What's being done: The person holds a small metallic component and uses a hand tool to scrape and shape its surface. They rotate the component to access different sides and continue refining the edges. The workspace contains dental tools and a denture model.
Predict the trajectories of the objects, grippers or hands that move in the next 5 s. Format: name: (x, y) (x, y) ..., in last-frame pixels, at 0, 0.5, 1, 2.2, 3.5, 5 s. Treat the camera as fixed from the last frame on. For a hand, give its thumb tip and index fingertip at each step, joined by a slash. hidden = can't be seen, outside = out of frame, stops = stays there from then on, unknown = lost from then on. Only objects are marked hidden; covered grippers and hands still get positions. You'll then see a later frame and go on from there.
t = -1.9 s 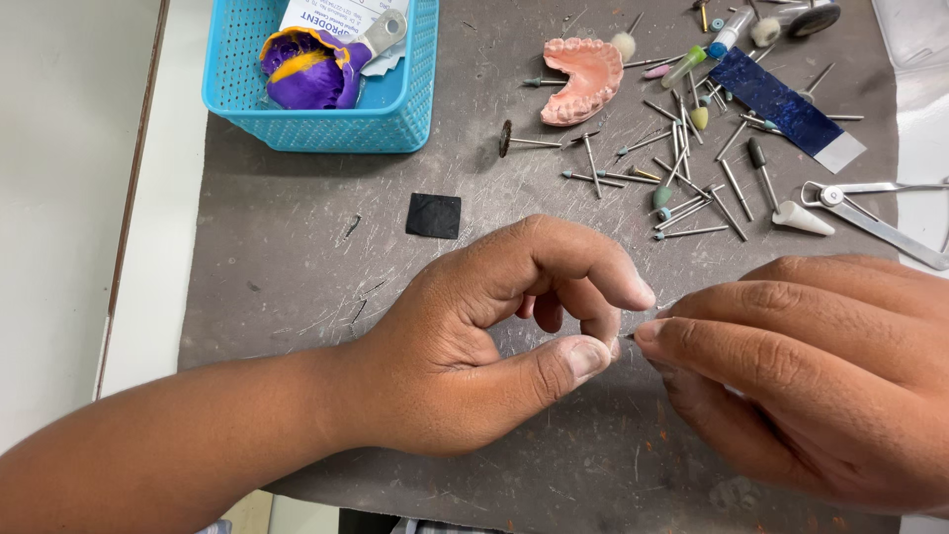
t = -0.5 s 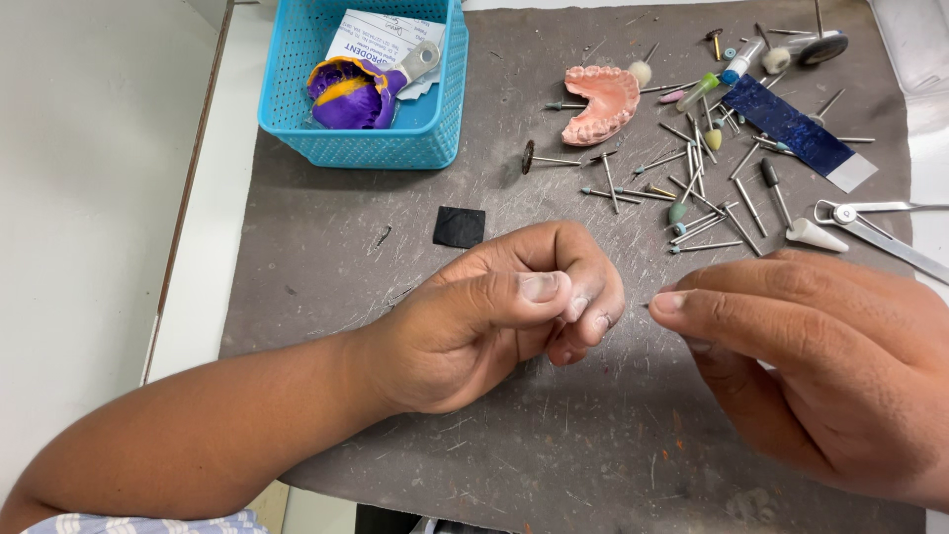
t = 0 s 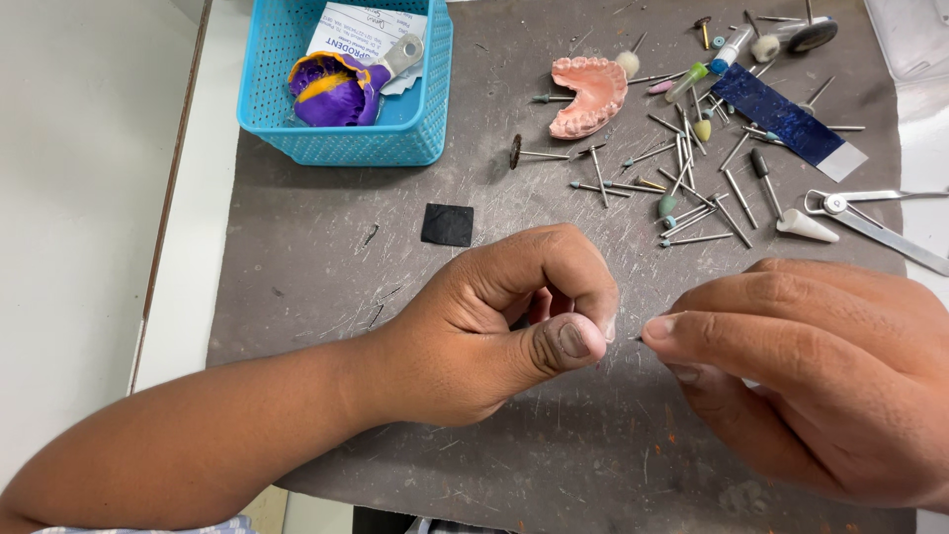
small dental crown piece: (609, 334) (617, 340) (620, 337) (628, 332) (625, 336) (623, 358)
thin metal scraping tool: (675, 341) (669, 339) (670, 339) (684, 332) (678, 340) (699, 365)
left hand: (597, 344)/(583, 348) (605, 345)/(595, 355) (610, 343)/(588, 363) (608, 335)/(607, 353) (608, 342)/(607, 355) (597, 394)/(593, 362)
right hand: (676, 361)/(665, 316) (669, 364)/(651, 314) (670, 368)/(651, 320) (641, 346)/(666, 303) (637, 359)/(661, 313) (663, 389)/(666, 341)

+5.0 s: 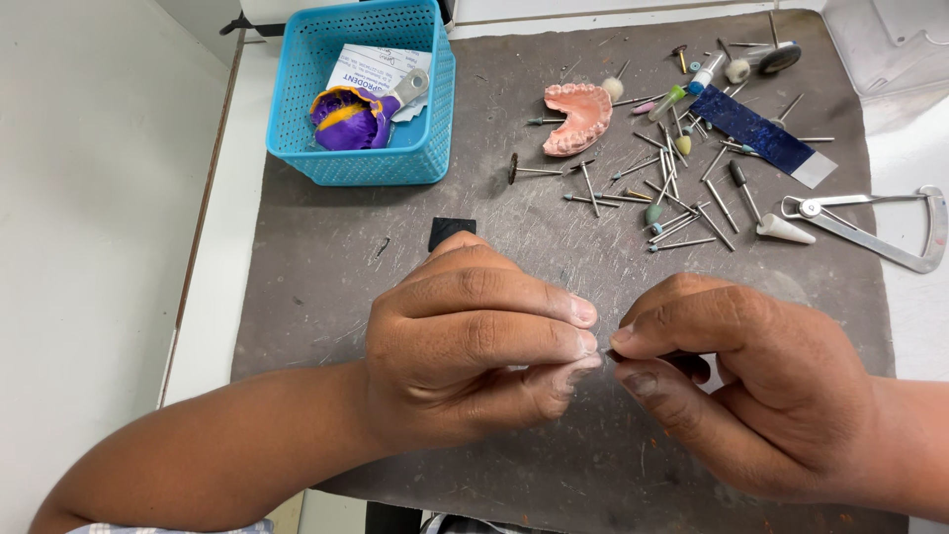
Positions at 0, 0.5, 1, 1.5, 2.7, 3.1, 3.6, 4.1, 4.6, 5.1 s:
small dental crown piece: (598, 352) (604, 348) (606, 345) (607, 344) (583, 366) (590, 347) (592, 349) (595, 353) (609, 368) (594, 350)
thin metal scraping tool: (670, 359) (672, 360) (675, 364) (682, 370) (675, 343) (686, 331) (687, 333) (692, 338) (702, 349) (690, 335)
left hand: (576, 386)/(569, 355) (581, 389)/(580, 353) (582, 382)/(580, 350) (585, 375)/(588, 350) (564, 374)/(555, 368) (584, 364)/(568, 358) (586, 374)/(574, 351) (597, 384)/(578, 357) (605, 390)/(586, 363) (593, 376)/(579, 355)
right hand: (640, 383)/(638, 336) (633, 378)/(633, 330) (634, 383)/(635, 331) (628, 380)/(631, 339) (627, 385)/(620, 350) (641, 369)/(636, 332) (635, 374)/(630, 334) (628, 375)/(636, 337) (634, 394)/(631, 345) (633, 375)/(628, 335)

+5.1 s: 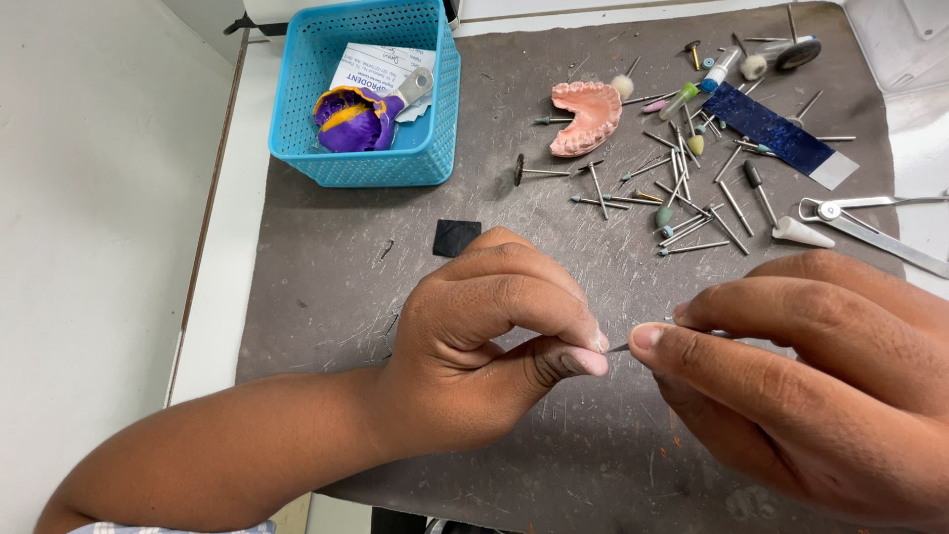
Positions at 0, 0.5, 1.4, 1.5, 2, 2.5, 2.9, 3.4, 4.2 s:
left hand: (603, 375)/(588, 353) (611, 376)/(593, 354) (614, 391)/(592, 358) (612, 389)/(594, 361) (615, 390)/(591, 361) (616, 398)/(592, 368) (621, 390)/(601, 367) (608, 389)/(594, 362) (606, 391)/(593, 359)

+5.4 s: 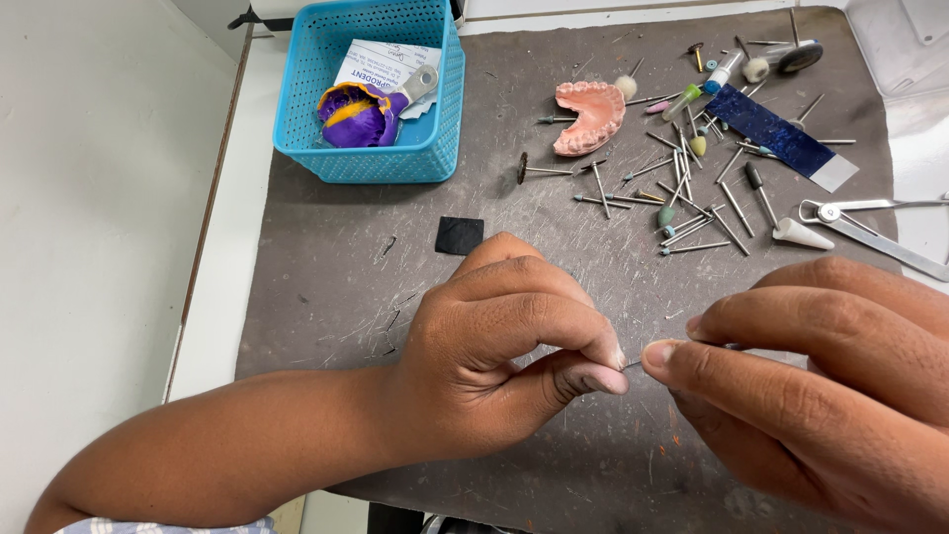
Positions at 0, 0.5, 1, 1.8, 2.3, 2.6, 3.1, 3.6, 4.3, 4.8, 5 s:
small dental crown piece: (620, 365) (622, 366) (623, 366) (620, 359) (623, 361) (626, 360) (643, 374) (623, 355) (626, 361) (621, 344) (619, 337)
thin metal scraping tool: (721, 347) (723, 350) (722, 348) (733, 341) (728, 340) (729, 339) (749, 354) (737, 332) (732, 336) (737, 348) (719, 339)
left hand: (623, 399)/(605, 366) (625, 402)/(607, 368) (622, 401)/(609, 369) (606, 388)/(601, 362) (608, 388)/(603, 363) (610, 388)/(612, 360) (627, 389)/(622, 369) (605, 381)/(606, 356) (607, 383)/(607, 359) (606, 372)/(600, 345) (604, 364)/(598, 338)
right hand: (652, 387)/(649, 347) (655, 390)/(648, 350) (655, 392)/(648, 352) (658, 380)/(652, 339) (659, 382)/(649, 340) (659, 382)/(649, 340) (658, 394)/(662, 360) (659, 368)/(656, 335) (650, 376)/(649, 345) (685, 357)/(687, 306) (673, 358)/(667, 312)

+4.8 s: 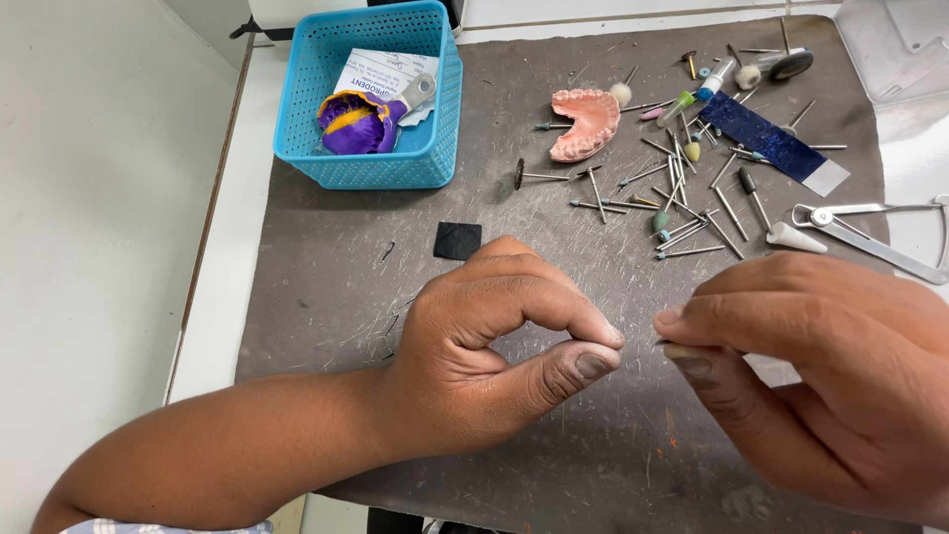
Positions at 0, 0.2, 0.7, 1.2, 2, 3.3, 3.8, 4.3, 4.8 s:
small dental crown piece: (620, 346) (617, 339) (618, 348) (619, 354) (627, 368) hidden hidden hidden hidden
thin metal scraping tool: (734, 350) (717, 342) (712, 357) (709, 366) (698, 375) (648, 332) (789, 504) outside outside
small glue tube with green nozzle: (697, 95) (697, 95) (697, 95) (697, 95) (697, 95) (697, 95) (695, 87) (693, 79) (690, 69)
left hand: (605, 372)/(598, 346) (603, 365)/(596, 339) (603, 372)/(599, 351) (601, 379)/(598, 358) (610, 383)/(603, 382) (600, 406)/(611, 345) (656, 503)/(677, 398) (598, 223)/(628, 248) (579, 166)/(544, 178)
right hand: (683, 359)/(684, 308) (670, 361)/(664, 315) (671, 373)/(653, 334) (669, 374)/(658, 343) (674, 383)/(661, 348) (655, 338)/(652, 311) (709, 364)/(749, 365) (767, 308)/(828, 284) (785, 181)/(774, 152)

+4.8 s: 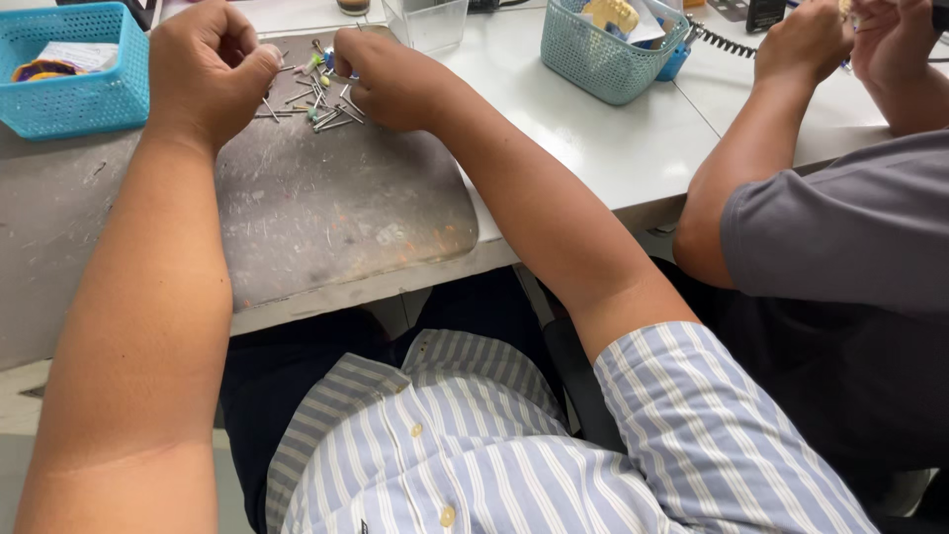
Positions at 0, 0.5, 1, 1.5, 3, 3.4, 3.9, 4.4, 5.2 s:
thin metal scraping tool: (361, 114) (387, 156) stops
small glue tube with green nozzle: (325, 59) (339, 73) (348, 85) (350, 88) (339, 84) (345, 84) (337, 84) (337, 84) hidden
left hand: (265, 58)/(252, 67) (303, 85)/(293, 85) (327, 96)/(335, 78) (329, 109)/(339, 82) (329, 108)/(340, 77) (310, 74)/(296, 78) (323, 98)/(311, 95) (300, 69)/(295, 74) (325, 99)/(313, 101)
right hand: (361, 86)/(349, 69) (334, 81)/(338, 62) (338, 82)/(338, 60) (345, 83)/(340, 61) (350, 77)/(336, 57) (348, 89)/(339, 62) (363, 149)/(359, 138) (372, 102)/(382, 102) (370, 68)/(358, 56)

